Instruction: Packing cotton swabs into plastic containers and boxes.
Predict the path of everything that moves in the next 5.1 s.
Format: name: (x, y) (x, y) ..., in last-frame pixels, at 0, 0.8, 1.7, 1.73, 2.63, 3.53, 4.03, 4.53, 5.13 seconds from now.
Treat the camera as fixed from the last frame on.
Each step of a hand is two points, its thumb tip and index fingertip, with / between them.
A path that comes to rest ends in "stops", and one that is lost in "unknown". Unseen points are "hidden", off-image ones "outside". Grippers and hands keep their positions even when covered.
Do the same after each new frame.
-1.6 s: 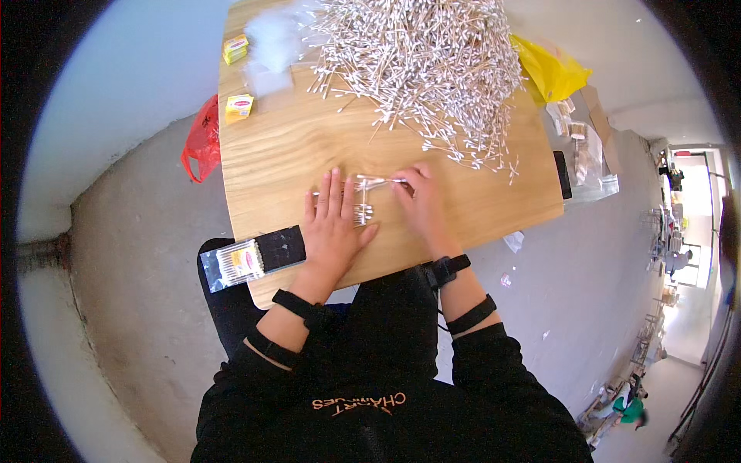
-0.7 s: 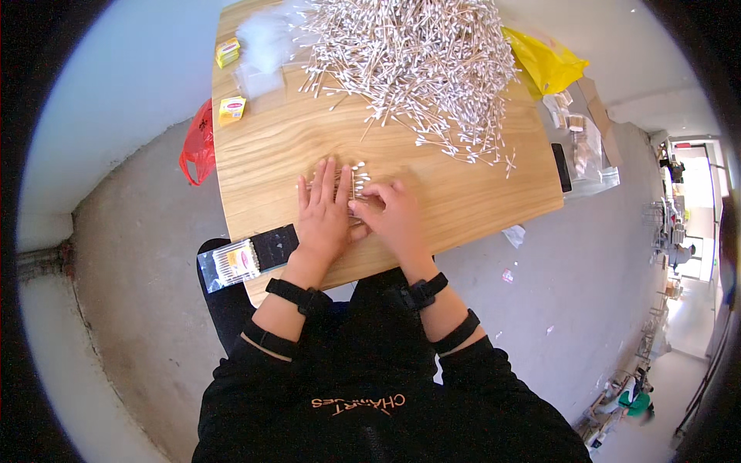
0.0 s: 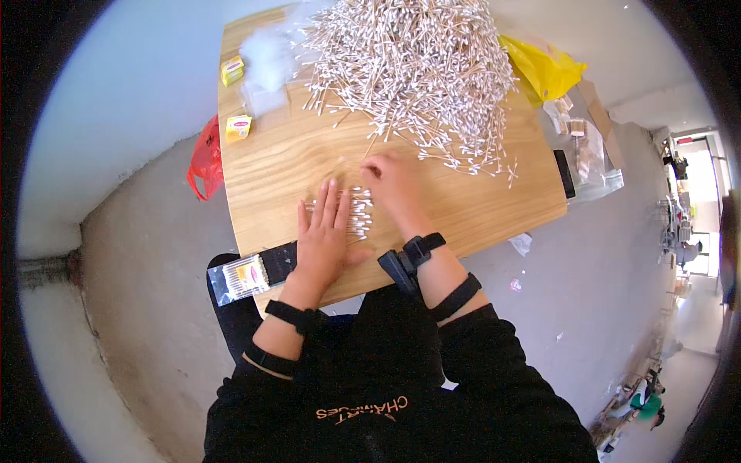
row of aligned cotton swabs: (353, 213) (355, 217) (345, 219) (347, 218) (353, 211) (361, 230) (360, 230) (353, 231) (359, 221)
left hand: (365, 256)/(343, 191) (371, 258)/(340, 193) (360, 257)/(332, 194) (362, 256)/(335, 194) (384, 274)/(355, 216) (379, 273)/(358, 203) (376, 273)/(355, 198) (369, 273)/(334, 205) (386, 262)/(350, 188)
right hand: (368, 166)/(370, 162) (375, 210)/(377, 204) (454, 201)/(456, 195) (462, 196)/(462, 190) (361, 171)/(363, 162) (407, 177)/(388, 166) (411, 176)/(390, 167) (375, 199)/(368, 179) (426, 213)/(403, 193)

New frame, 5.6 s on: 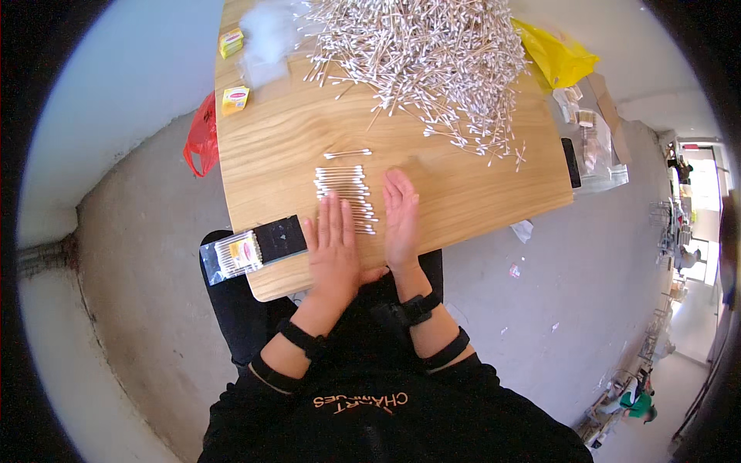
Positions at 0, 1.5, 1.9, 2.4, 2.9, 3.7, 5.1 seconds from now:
left hand: (382, 270)/(346, 200) (362, 244)/(333, 168) (371, 250)/(333, 177) (371, 250)/(331, 178) (365, 250)/(328, 178) (372, 250)/(332, 177) (374, 250)/(333, 178)
right hand: (419, 193)/(396, 168) (368, 149)/(352, 135) (367, 129)/(373, 114) (392, 171)/(389, 164) (426, 113)/(448, 105) (439, 111)/(458, 101) (393, 91)/(402, 91)

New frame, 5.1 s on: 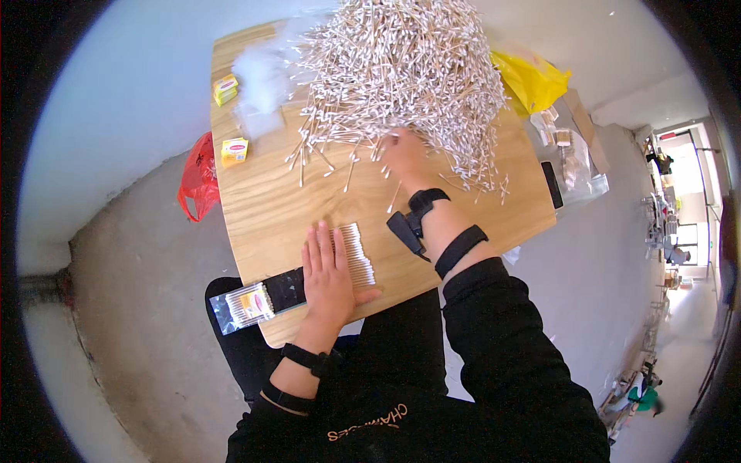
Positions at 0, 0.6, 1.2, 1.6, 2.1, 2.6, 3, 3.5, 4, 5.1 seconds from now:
left hand: (377, 292)/(335, 228) (379, 294)/(339, 228) (375, 294)/(336, 228) (380, 293)/(339, 228) (372, 282)/(331, 216) (370, 274)/(331, 210) (354, 219)/(311, 165) (371, 235)/(343, 171) (368, 247)/(336, 188) (357, 227)/(323, 175)
right hand: (384, 137)/(393, 136) (398, 211)/(398, 193) (380, 193)/(383, 183) (358, 173)/(357, 158) (313, 167)/(335, 136) (354, 181)/(351, 163) (365, 169)/(365, 147) (358, 154)/(367, 135) (366, 173)/(369, 163) (370, 171)/(373, 169)

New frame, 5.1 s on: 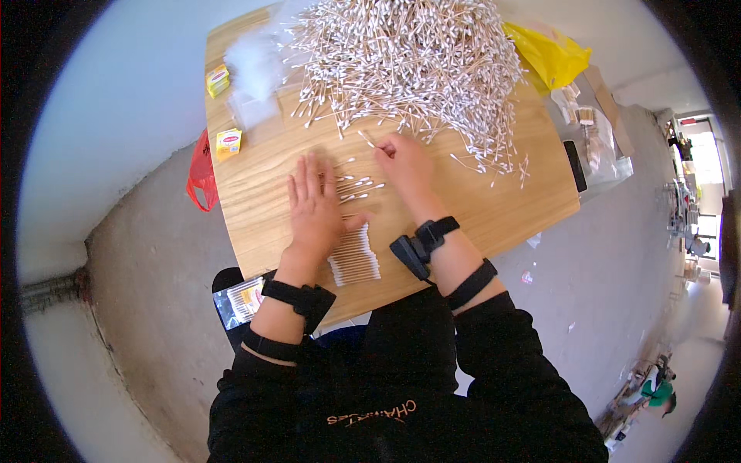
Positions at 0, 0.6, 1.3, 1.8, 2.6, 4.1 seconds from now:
row of aligned cotton swabs: (352, 251) (352, 251) (352, 251) (348, 228) hidden (353, 232)
left hand: (362, 214)/(323, 161) (375, 213)/(342, 147) (376, 212)/(342, 146) (368, 232)/(324, 161) unknown
right hand: (375, 154)/(378, 152) (391, 150)/(381, 142) (361, 158)/(365, 154) (359, 151)/(349, 139) (399, 167)/(377, 154) (376, 161)/(368, 145)

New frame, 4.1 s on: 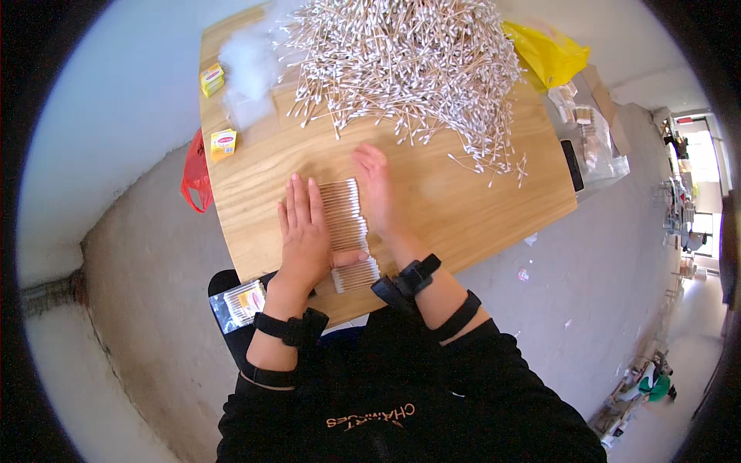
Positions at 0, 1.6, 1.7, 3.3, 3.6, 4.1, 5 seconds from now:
left hand: (363, 258)/(310, 181) (359, 230)/(326, 178) (357, 225)/(323, 176) (352, 215)/(311, 160) (363, 204)/(325, 147) (357, 214)/(331, 161) (373, 207)/(337, 148)
right hand: (368, 162)/(360, 145) (354, 151)/(357, 145) (358, 149)/(363, 142) (350, 141)/(341, 128) (370, 147)/(365, 132) (368, 143)/(375, 138) (370, 138)/(367, 129)

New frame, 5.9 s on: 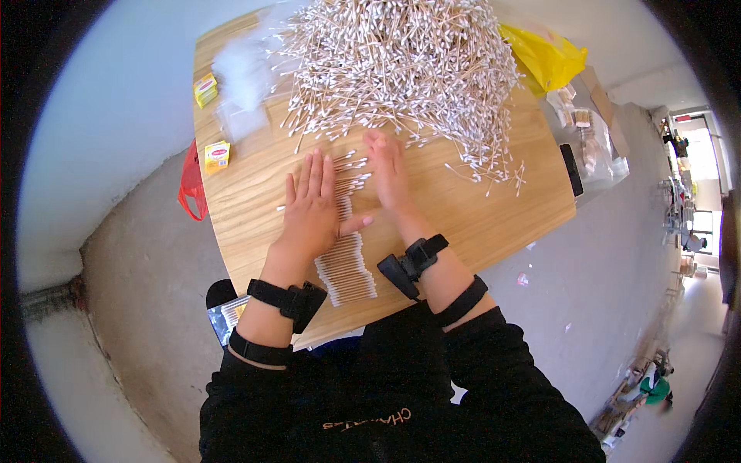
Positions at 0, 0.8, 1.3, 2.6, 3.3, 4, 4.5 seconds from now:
right hand: (375, 142)/(368, 133) (356, 161)/(357, 155) (355, 162)/(355, 156) (338, 150)/(331, 141) (361, 157)/(364, 141) (358, 156)/(349, 145) (358, 182)/(357, 169)

